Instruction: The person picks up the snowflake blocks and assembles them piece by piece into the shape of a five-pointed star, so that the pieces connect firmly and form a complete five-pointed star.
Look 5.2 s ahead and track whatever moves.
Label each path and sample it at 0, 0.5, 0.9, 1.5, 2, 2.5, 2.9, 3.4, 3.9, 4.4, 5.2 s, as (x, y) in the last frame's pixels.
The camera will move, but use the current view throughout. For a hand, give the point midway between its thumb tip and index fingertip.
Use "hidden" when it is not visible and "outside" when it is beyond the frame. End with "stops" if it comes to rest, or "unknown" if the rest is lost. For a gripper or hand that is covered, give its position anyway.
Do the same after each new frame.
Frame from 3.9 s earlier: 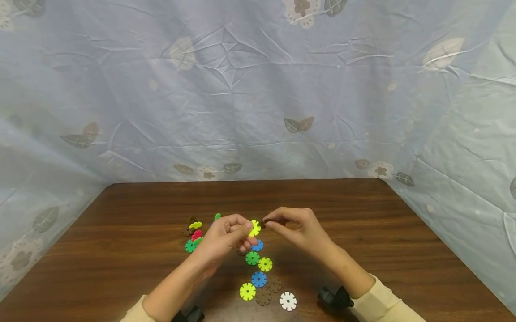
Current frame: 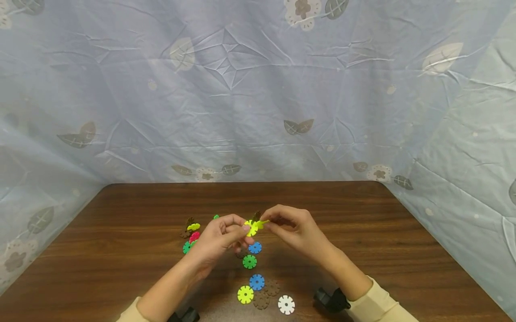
yellow snowflake disc: (252, 228) (250, 230) (252, 228) (248, 232) (222, 239) (215, 246) (215, 246) (214, 248) (214, 248) (214, 248) hidden
brown snowflake disc: (257, 216) (257, 218) (257, 216) (254, 220) (227, 229) (218, 237) (217, 237) (216, 238) (216, 238) (216, 238) hidden
yellow snowflake disc: (260, 224) (258, 228) (260, 225) (257, 228) (231, 235) (223, 241) (222, 241) (222, 241) (222, 241) (222, 241) hidden
yellow snowflake disc: (246, 294) (246, 294) (246, 294) (246, 294) (246, 294) (246, 294) (246, 294) (247, 294) (245, 293) (246, 287) (255, 239)
blue snowflake disc: (255, 248) (255, 248) (255, 248) (255, 248) (255, 248) (255, 248) (255, 248) (255, 248) (255, 248) (255, 248) (270, 226)
left hand: (249, 228) (249, 229) (250, 227) (251, 233) (225, 237) (216, 248) (216, 246) (243, 284) (246, 289) (246, 285) (255, 237)
right hand: (263, 223) (262, 227) (261, 225) (259, 228) (266, 218) (266, 221) (268, 221) (268, 233) (257, 239) (255, 246) (270, 226)

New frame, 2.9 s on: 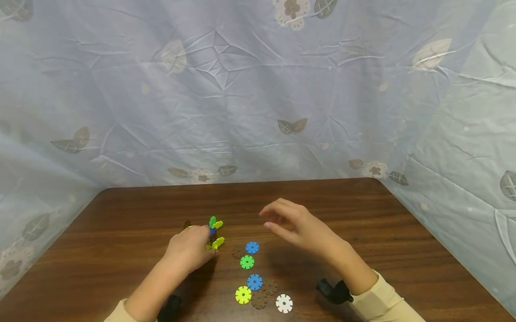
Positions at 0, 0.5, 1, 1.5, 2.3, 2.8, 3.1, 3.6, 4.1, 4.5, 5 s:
yellow snowflake disc: (244, 294) (243, 294) (242, 293) (243, 287) (250, 239) (251, 235) (250, 234) (251, 235) (250, 236) (249, 233) (240, 227)
blue snowflake disc: (252, 248) (252, 248) (252, 248) (251, 248) (264, 226) (263, 230) (262, 230) (261, 231) (258, 231) (257, 228) (246, 217)
left hand: (212, 247) (239, 284) (243, 289) (243, 285) (250, 237) (250, 232) (249, 230) (250, 231) (250, 232) (249, 230) (239, 225)
right hand: (262, 221) (264, 233) (253, 239) (252, 246) (265, 226) (266, 230) (266, 230) (264, 231) (261, 233) (261, 227) (262, 258)

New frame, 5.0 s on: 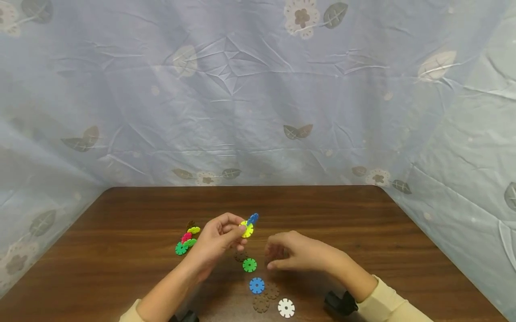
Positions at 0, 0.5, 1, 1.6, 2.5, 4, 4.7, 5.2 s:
yellow snowflake disc: (246, 229) (246, 229) (247, 230) (250, 229) (252, 231) (251, 230) (239, 220) (239, 220)
blue snowflake disc: (252, 219) (253, 219) (252, 219) (254, 219) (258, 219) (256, 218) (243, 208) (244, 208)
brown snowflake disc: (272, 292) (272, 291) (273, 275) (270, 228) (264, 226) (261, 224) (251, 214) (251, 214)
right hand: (266, 261) (272, 286) (274, 273) (272, 227) (267, 227) (264, 226) (257, 266) (255, 283)

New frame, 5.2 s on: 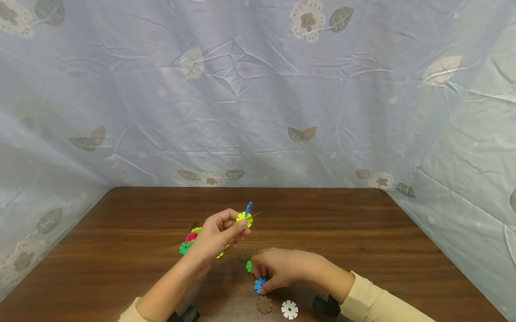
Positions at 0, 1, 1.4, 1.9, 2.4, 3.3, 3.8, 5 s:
yellow snowflake disc: (244, 220) (248, 223) (249, 225) (248, 227) (249, 227) (245, 229) (233, 225) (228, 223)
blue snowflake disc: (249, 208) (253, 212) (255, 213) (255, 216) (256, 216) (250, 218) (238, 214) (231, 211)
brown snowflake disc: (256, 215) (260, 218) (261, 220) (260, 224) (261, 223) (257, 222) (245, 219) hidden
blue snowflake disc: (261, 285) (276, 215) (272, 217) (271, 222) (271, 222) (267, 220) (255, 214) (248, 209)
left hand: (246, 223) (250, 227) (251, 228) (250, 229) (251, 230) (257, 225) (249, 219) (242, 214)
right hand: (259, 283) (279, 213) (276, 215) (273, 218) (273, 217) (269, 218) (264, 214) unknown

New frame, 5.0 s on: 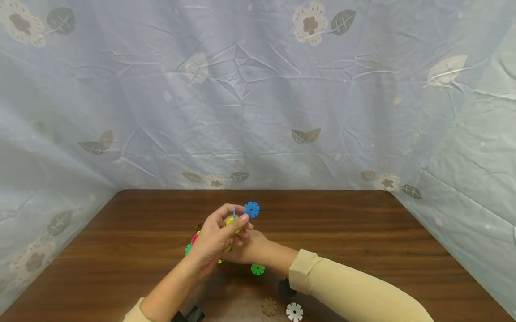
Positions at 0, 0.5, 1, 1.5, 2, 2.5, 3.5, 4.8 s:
yellow snowflake disc: (220, 259) (222, 258) (224, 257) (228, 254) (267, 226) (278, 233) (278, 235) hidden
brown snowflake disc: hidden hidden hidden hidden (278, 219) (286, 224) (275, 228) (271, 232)
yellow snowflake disc: hidden hidden (229, 249) (232, 247) (274, 217) (282, 223) (280, 226) (275, 228)
yellow snowflake disc: (232, 224) (232, 225) (232, 224) (229, 223) (233, 226) (238, 229) (241, 231) (235, 233)
blue snowflake disc: (235, 212) (235, 213) (234, 212) (232, 211) (234, 214) (238, 217) (244, 220) (240, 224)
blue snowflake disc: (252, 210) (252, 210) (251, 211) (249, 209) (251, 211) (256, 217) (261, 224) (258, 227)
left hand: (246, 215) (246, 215) (246, 215) (243, 214) (246, 214) (251, 218) (256, 222) (254, 227)

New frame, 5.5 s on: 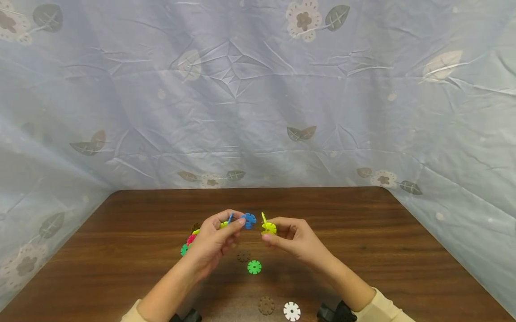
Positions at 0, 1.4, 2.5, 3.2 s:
brown snowflake disc: (260, 227) (255, 218) (247, 219) (242, 217)
yellow snowflake disc: (264, 219) (265, 215) (257, 217) (252, 214)
yellow snowflake disc: (226, 227) (225, 205) (220, 200) (214, 200)
blue snowflake disc: (230, 219) (235, 197) (229, 194) (222, 194)
brown snowflake disc: hidden (239, 207) (232, 203) (226, 203)
blue snowflake disc: (249, 221) (250, 207) (242, 207) (236, 206)
right hand: (261, 232) (268, 228) (259, 231) (248, 262)

